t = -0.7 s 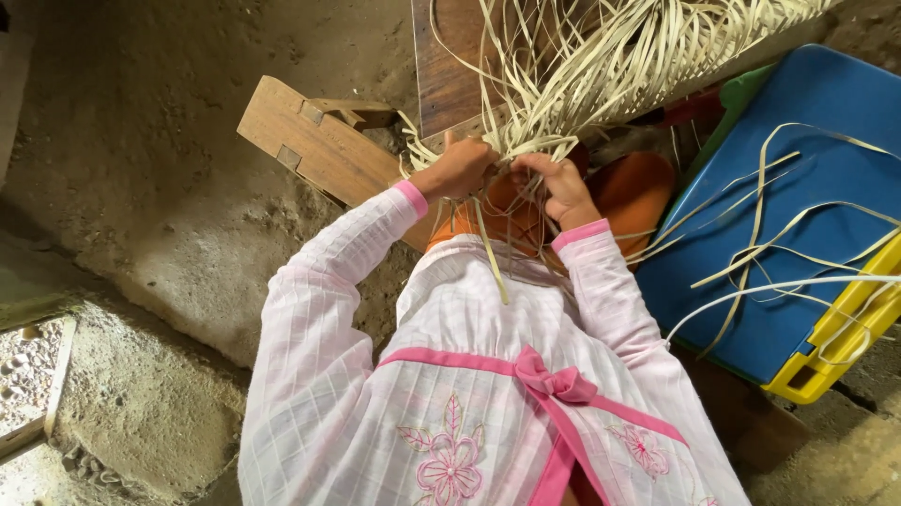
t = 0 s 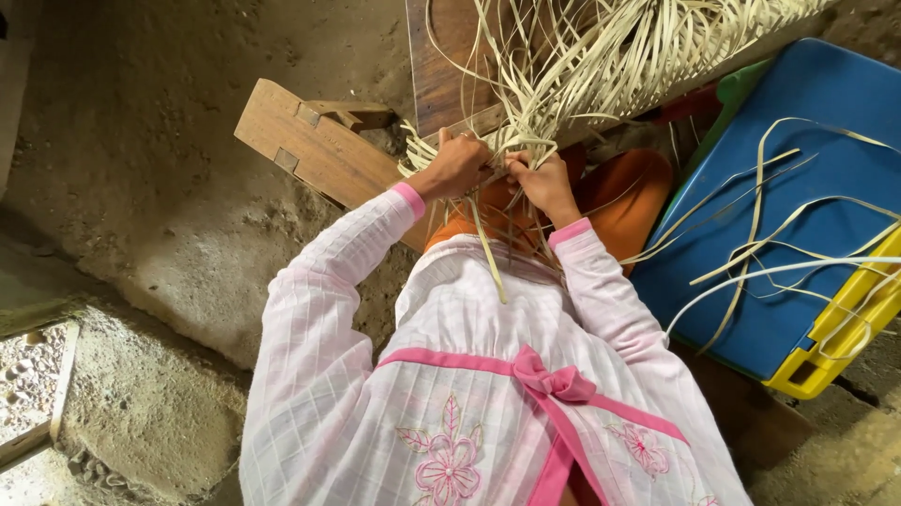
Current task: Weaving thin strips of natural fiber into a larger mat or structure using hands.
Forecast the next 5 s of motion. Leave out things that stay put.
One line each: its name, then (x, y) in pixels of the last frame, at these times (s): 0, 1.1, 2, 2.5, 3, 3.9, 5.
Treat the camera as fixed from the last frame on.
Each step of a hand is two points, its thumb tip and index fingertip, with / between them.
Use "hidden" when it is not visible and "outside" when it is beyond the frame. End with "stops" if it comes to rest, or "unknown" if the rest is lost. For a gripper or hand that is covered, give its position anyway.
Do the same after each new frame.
bunch of loose fiber strips: hidden hidden (534, 163) (559, 175) (650, 168) (671, 262) (700, 262)
left hand: (481, 174)/(476, 175) (504, 148)/(502, 136) (489, 159)/(482, 164) (488, 169)/(479, 169) (487, 166)/(483, 165) (499, 154)/(487, 161) outside
right hand: (501, 163)/(502, 159) (496, 165)/(495, 156) (487, 181)/(491, 174) (552, 202)/(526, 186) (755, 258)/(659, 172) (799, 215)/(805, 220) (508, 186)/(498, 175)

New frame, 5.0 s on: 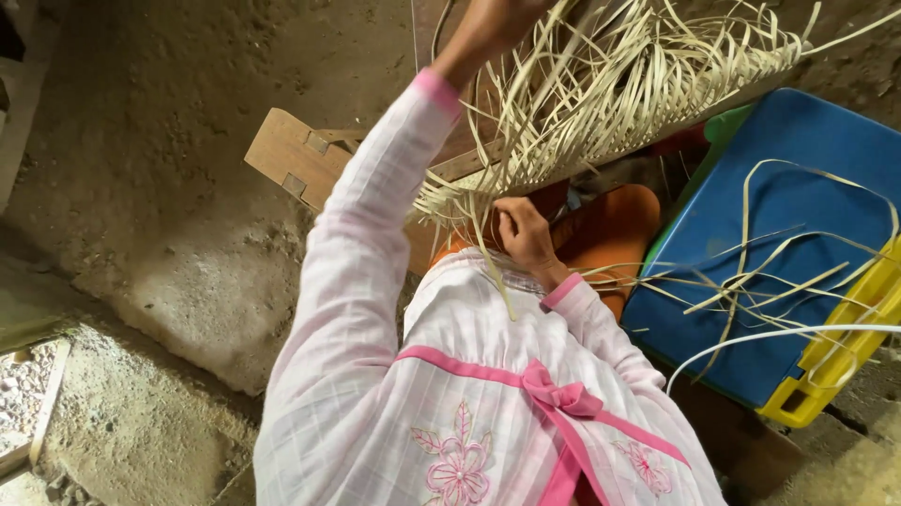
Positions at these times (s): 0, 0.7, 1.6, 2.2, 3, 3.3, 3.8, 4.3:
partly woven fiber mat: (619, 104) (607, 103) (595, 105) (593, 100) (586, 104) (589, 104) (593, 100) (591, 97)
long pale fiber strip: hidden hidden (443, 99) (499, 172) (324, 115) (414, 107) (448, 111) (444, 114)
left hand: (527, 16)/(523, 28) (481, 179)/(486, 170) (392, 54)/(416, 26) (499, 200)/(502, 189) (267, 85)/(278, 74) (398, 123)/(419, 121) (490, 186)/(485, 188) (496, 197)/(488, 191)
right hand: (503, 211)/(494, 201) (502, 193)/(494, 188) (490, 196)/(493, 195) (506, 181)/(508, 178) (493, 188)/(494, 186) (494, 193)/(500, 190) (499, 189)/(496, 179) (499, 184)/(492, 176)

